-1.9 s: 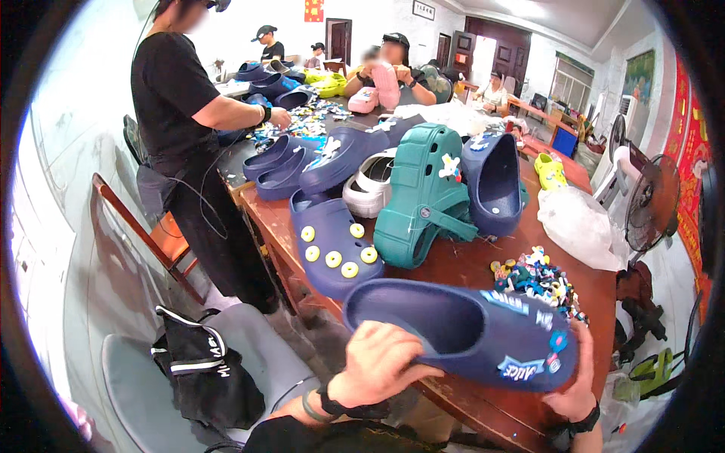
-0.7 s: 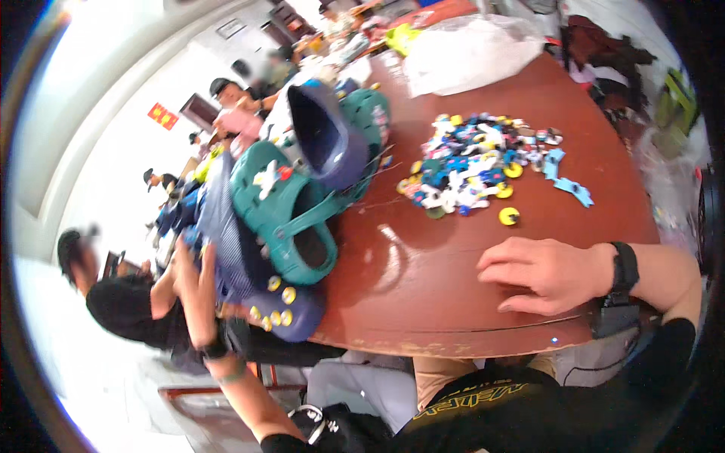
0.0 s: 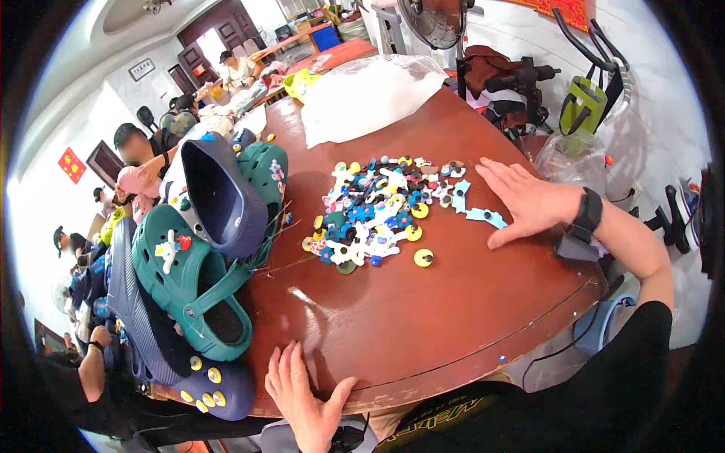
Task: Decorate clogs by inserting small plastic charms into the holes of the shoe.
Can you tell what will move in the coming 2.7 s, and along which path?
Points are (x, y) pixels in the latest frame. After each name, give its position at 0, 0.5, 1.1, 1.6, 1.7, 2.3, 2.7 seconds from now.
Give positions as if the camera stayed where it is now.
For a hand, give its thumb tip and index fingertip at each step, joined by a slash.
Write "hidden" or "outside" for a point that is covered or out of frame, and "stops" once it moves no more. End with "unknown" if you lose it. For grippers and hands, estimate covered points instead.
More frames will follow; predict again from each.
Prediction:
pile of small plastic charms: (379, 210) (365, 213) (369, 209) (383, 215) (388, 216) (385, 218) (378, 203)
left hand: (348, 377)/(298, 346) (363, 377)/(315, 349) (374, 379)/(333, 352) unknown
right hand: (492, 247)/(483, 166) (395, 240)/(375, 177) (347, 250)/(331, 245) (327, 210)/(318, 205) (322, 208)/(306, 198) (332, 194)/(336, 189) (399, 203)/(398, 199)

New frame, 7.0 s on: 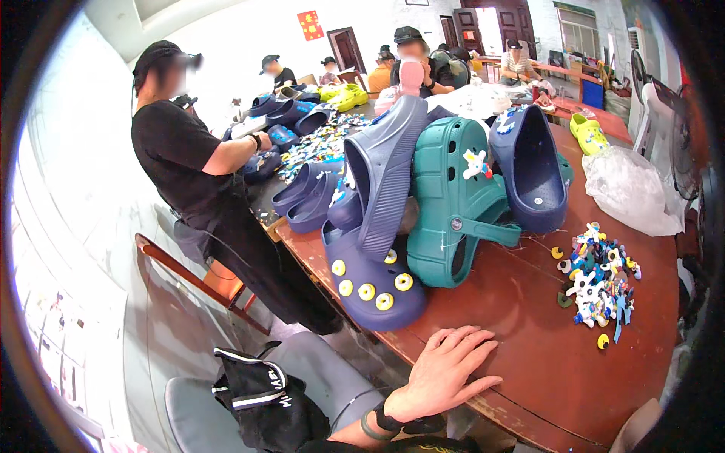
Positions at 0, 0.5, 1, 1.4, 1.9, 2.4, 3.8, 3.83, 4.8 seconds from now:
navy clog with charms: (530, 168) (530, 168) (530, 168) (530, 168) (530, 168) (530, 168) (564, 362) (563, 365) (544, 361)
left hand: (495, 380)/(493, 341) (491, 379)/(490, 342) (494, 379)/(492, 340) (493, 379)/(492, 339) (495, 374)/(493, 336) (520, 403)/(527, 354) (439, 443)/(438, 443) (424, 441)/(423, 438) (459, 400)/(465, 377)

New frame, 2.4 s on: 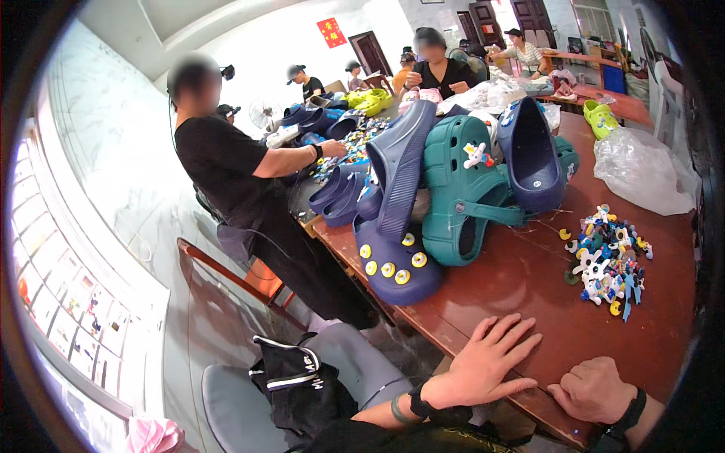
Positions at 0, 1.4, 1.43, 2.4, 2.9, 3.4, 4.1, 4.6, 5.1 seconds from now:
navy clog with charms: (530, 153) (562, 332) (561, 334) (549, 335) (546, 330) (546, 330) (556, 335) (549, 336) (545, 340)
left hand: (530, 381)/(536, 331) (448, 409)/(445, 406) (435, 407)/(432, 400) (471, 371)/(475, 347) (353, 161)/(391, 144) (395, 170)/(419, 160) (511, 376)/(510, 358) stops
right hand: (554, 392)/(571, 394) (655, 272)/(627, 263) (655, 273)/(627, 261) (640, 323)/(644, 295) unknown

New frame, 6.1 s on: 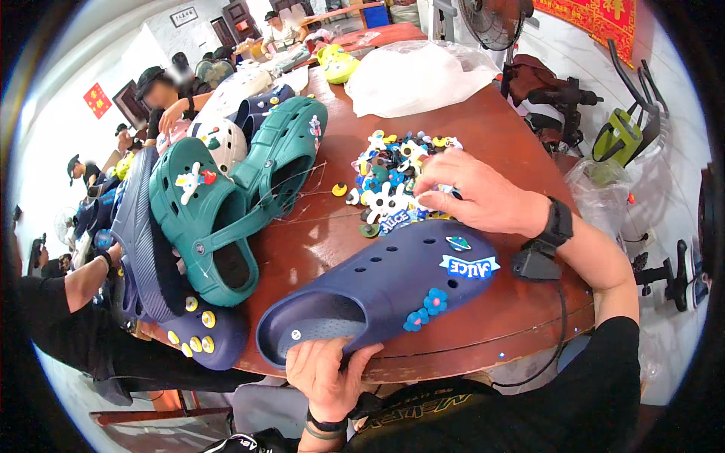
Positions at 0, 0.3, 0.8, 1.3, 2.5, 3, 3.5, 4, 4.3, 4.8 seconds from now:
navy clog with charms: (379, 292) (377, 295) (374, 294) (378, 294) (378, 291) (377, 291) (373, 291) (371, 287) (366, 288) (365, 287)
blue Alice banner charm: (469, 267) (469, 267) (469, 267) (469, 267) (467, 203) (461, 212) stops
green planet charm: (458, 242) (458, 244) (447, 226) (438, 212) hidden hidden hidden hidden hidden hidden
blue flower charm: (416, 319) (416, 319) (416, 319) (416, 319) (416, 319) (416, 319) (416, 319) (423, 328) (444, 320) (505, 352)
right hand: (424, 202)/(423, 191) (469, 268)/(428, 244) (451, 252)/(443, 237) (440, 203)/(436, 206) (451, 218)/(447, 205) (434, 331)/(405, 293) (429, 327)/(417, 313) (443, 333)/(426, 330) (437, 319)/(423, 317) (430, 306)/(435, 271)

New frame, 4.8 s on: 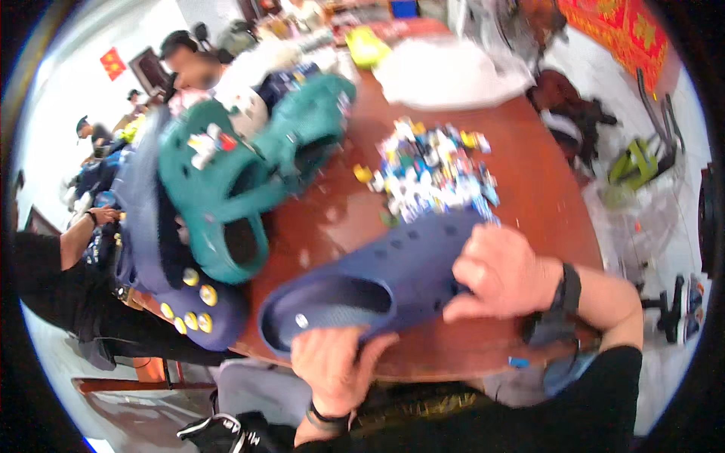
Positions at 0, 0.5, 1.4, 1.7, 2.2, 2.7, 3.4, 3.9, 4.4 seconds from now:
navy clog with charms: (379, 281) (401, 277) (370, 240) (376, 233) (388, 282) (382, 289) (375, 284) (383, 275) (406, 297)
left hand: (391, 338)/(363, 335) (359, 343)/(329, 328) (311, 298)/(272, 282) (313, 298)/(274, 283) (367, 334)/(334, 329) (378, 334)/(338, 334) (380, 333)/(349, 330) (358, 324)/(332, 322) (385, 346)/(345, 343)
right hand: (446, 307)/(457, 272) (529, 297)/(528, 290) (581, 313)/(583, 292) (588, 299)/(589, 279) (552, 364)/(555, 358) (494, 384)/(494, 376) (454, 343)/(486, 335) (528, 274)/(546, 251) (491, 201)/(496, 190)

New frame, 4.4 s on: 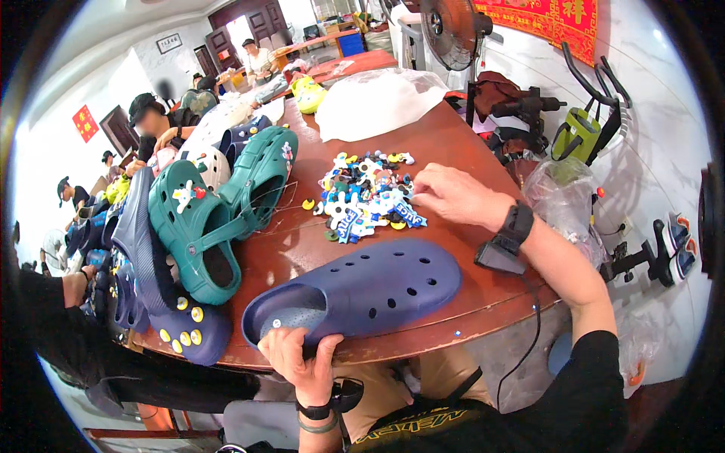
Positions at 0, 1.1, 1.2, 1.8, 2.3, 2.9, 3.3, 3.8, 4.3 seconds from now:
navy clog with charms: (353, 291) (356, 300) (357, 300) (353, 310) (347, 305) (351, 287) (349, 282) (341, 286) (334, 290)
white and blue rabbit charm: hidden hidden hidden (376, 253) (353, 275) (338, 254) stops
light blue ribbon charm: hidden hidden hidden hidden hidden (416, 214) (407, 217) (398, 236) (382, 286)
left hand: (344, 335)/(309, 334) (349, 341)/(311, 336) (350, 341)/(312, 336) (359, 355)/(321, 351) (361, 345)/(319, 344) (354, 334)/(310, 334) (346, 329)/(304, 329) (345, 328)/(305, 327) (351, 326)/(311, 324)
right hand: (419, 204)/(422, 194) (406, 233)/(397, 213) (406, 231)/(396, 211) (391, 257)/(382, 242) (385, 273)/(368, 269) (444, 184)/(441, 183) (421, 218)/(417, 210) (417, 239)/(406, 229) (418, 294)/(391, 284)

